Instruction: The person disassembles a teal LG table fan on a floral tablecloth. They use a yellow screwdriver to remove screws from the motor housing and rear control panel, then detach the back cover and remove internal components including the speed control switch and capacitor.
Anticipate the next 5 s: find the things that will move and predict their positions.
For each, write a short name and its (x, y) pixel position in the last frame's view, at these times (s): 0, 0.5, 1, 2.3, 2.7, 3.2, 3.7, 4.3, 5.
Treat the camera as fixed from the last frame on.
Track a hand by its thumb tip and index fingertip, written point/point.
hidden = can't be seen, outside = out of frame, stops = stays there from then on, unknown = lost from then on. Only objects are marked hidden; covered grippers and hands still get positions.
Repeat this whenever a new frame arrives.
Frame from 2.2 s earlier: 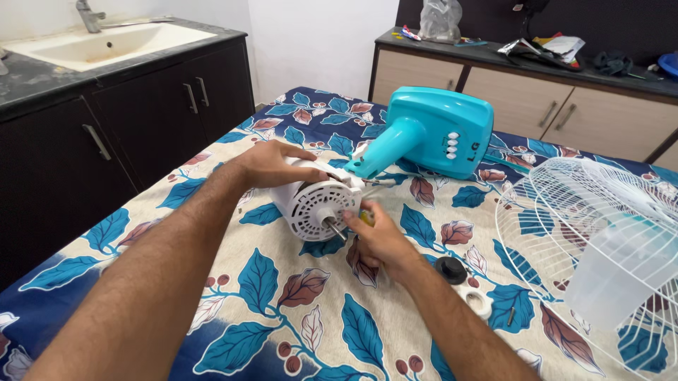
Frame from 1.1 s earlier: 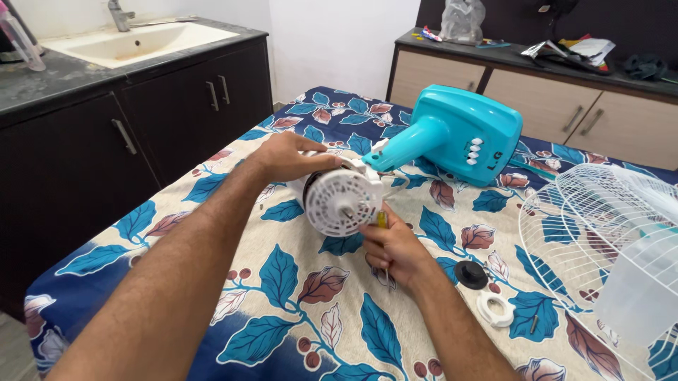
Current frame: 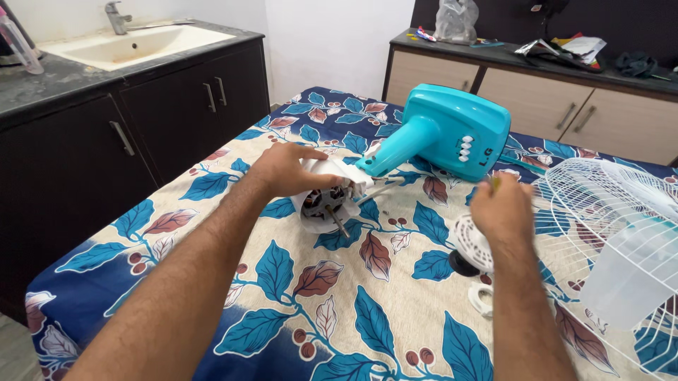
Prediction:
teal LG table fan: (415, 137) (415, 144) (406, 137) (403, 158) (395, 167) (399, 165) (399, 168) (396, 167) (396, 163)
white round slotted motor cover: (474, 243) (491, 249) stops
yellow screwdriver: (494, 185) (411, 214) (410, 212) (354, 217) (359, 232) stops
small white tilt knob: (372, 151) (372, 151) (372, 151) (372, 151) (360, 160) (347, 169) (337, 176) (329, 171) (333, 177)
left hand: (340, 186)/(323, 161) (328, 207)/(324, 168) (331, 212)/(300, 167) (257, 220)/(248, 172) (333, 177)/(309, 181) (333, 190)/(335, 186) (331, 186)/(345, 176) (334, 184)/(328, 173) (336, 166)/(334, 172)
right hand: (479, 185)/(487, 180) (392, 205)/(388, 211) (400, 155)/(398, 167) (364, 167)/(361, 178) (361, 178)/(362, 189) stops

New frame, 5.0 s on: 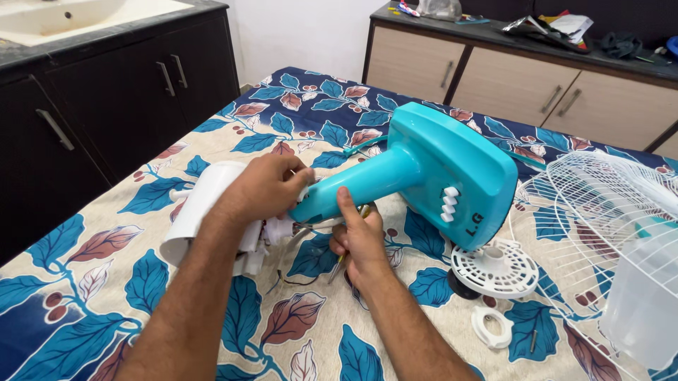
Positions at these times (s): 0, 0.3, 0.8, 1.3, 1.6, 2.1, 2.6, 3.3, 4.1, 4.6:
teal LG table fan: (383, 175) (382, 178) (377, 176) (376, 174) (379, 172) (388, 172) (372, 173) (352, 154) stops
yellow screwdriver: (342, 257) (342, 261) (339, 260) (341, 255) (342, 256) (342, 264) (369, 260) (293, 162) stops
small white tilt knob: (304, 192) (302, 189) (301, 186) (301, 183) (303, 186) (371, 187) (430, 237) stops
left hand: (308, 175)/(306, 181) (307, 206)/(307, 188) (311, 171)/(303, 169) (294, 188)/(312, 163) (304, 202)/(331, 176) (378, 206)/(372, 173) (298, 221)/(294, 176) (274, 173)/(284, 169) (285, 146)/(291, 142) (283, 136)/(290, 135)
right hand: (342, 189)/(344, 196) (343, 189)/(344, 196) (341, 189)/(342, 196) (342, 188)/(343, 195) (342, 188)/(343, 193) (351, 195)/(347, 194) (382, 182)/(382, 196) (283, 135)/(283, 121) stops

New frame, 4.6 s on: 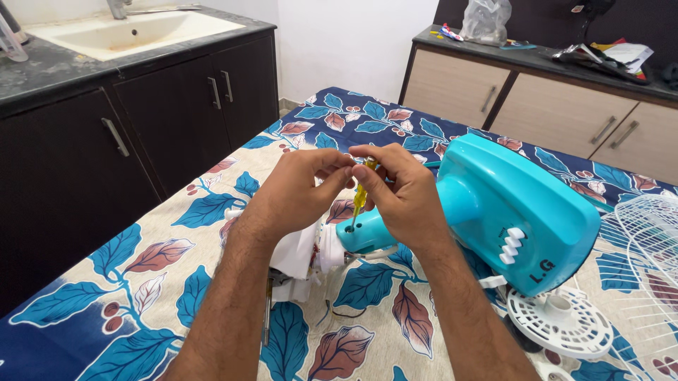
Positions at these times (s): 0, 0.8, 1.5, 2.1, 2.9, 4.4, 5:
yellow screwdriver: (360, 195) (347, 189) (348, 187) (341, 194) stops
left hand: (349, 170)/(353, 168) (352, 161)/(344, 164) (350, 166)/(356, 164) (361, 164)/(327, 176) (346, 165)/(341, 169) (355, 164)/(338, 164) (354, 166)/(334, 167)
right hand: (356, 171)/(352, 154) (341, 191)/(340, 148) (340, 195)/(344, 196) (340, 191)/(340, 182) (328, 198)/(327, 196) (337, 199)/(330, 202) (339, 199)/(332, 202)

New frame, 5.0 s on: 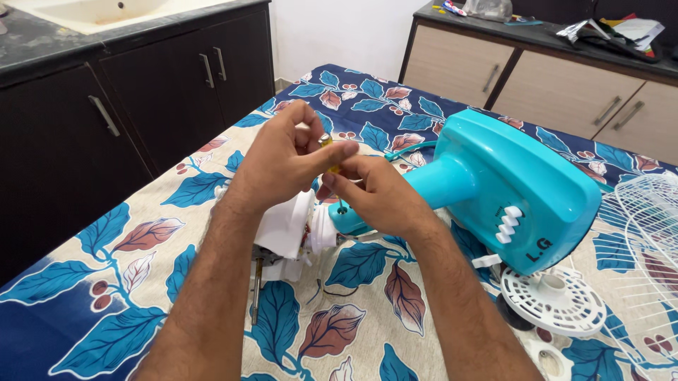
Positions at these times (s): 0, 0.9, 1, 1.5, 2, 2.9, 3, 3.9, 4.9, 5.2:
left hand: (344, 140)/(324, 142) (344, 147)/(331, 141) (339, 144)/(337, 147) (340, 139)/(324, 141) (347, 144)/(324, 154) (343, 143)/(336, 145) (347, 144)/(323, 144) (340, 144)/(330, 143) (348, 149)/(329, 148) (351, 151)/(326, 151)
right hand: (329, 177)/(323, 180) (331, 181)/(325, 186) (331, 181)/(321, 184) (330, 186)/(321, 185) (329, 190)/(319, 183) (327, 190)/(317, 184) stops

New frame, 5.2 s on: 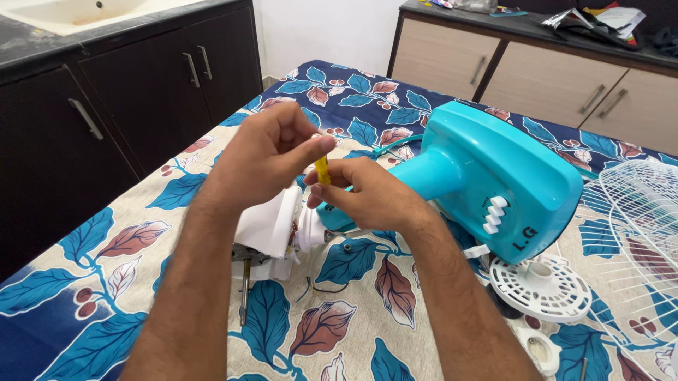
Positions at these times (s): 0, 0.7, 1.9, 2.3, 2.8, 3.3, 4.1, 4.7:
teal LG table fan: (426, 175) (426, 175) (426, 175) (426, 175) (394, 191) (414, 188) (418, 186) (419, 186)
yellow screwdriver: (322, 171) (319, 172) (323, 173) (321, 175) (471, 125) (391, 252) (354, 249) (352, 246)
left hand: (336, 145)/(312, 146) (331, 142)/(307, 147) (339, 148)/(314, 147) (343, 149)/(307, 152) (328, 206)/(324, 194) (315, 217)/(320, 209) (312, 216)/(323, 202) (321, 223)/(329, 206)
right hand: (314, 191)/(308, 188) (313, 190)/(306, 184) (314, 187)/(308, 186) (308, 190)/(307, 189) (452, 113)/(446, 107) (376, 236)/(380, 237) (340, 235)/(344, 238) (337, 237)/(348, 236)

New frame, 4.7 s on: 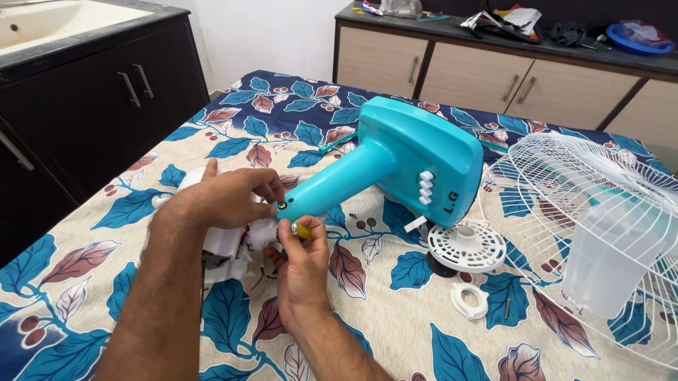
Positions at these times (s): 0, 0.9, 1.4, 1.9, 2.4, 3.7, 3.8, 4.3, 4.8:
yellow screwdriver: (301, 231) (310, 230) (314, 232) (308, 229) (320, 216) (369, 213) (372, 212) (369, 213) (359, 214)
left hand: (272, 215)/(278, 199) (277, 219)/(272, 197) (274, 205)/(270, 198) (278, 203)/(272, 199) (272, 160)/(274, 162) (314, 233)/(292, 189) (312, 235)/(293, 192) (272, 184)/(248, 139) (221, 272)/(167, 204)
right hand: (286, 224)/(297, 222) (297, 222)/(303, 212) (303, 222)/(304, 213) (294, 219)/(296, 211) (308, 207)/(308, 212) (356, 202)/(360, 195) (358, 201)/(358, 192) (356, 200)/(347, 186) (335, 200)/(348, 200)

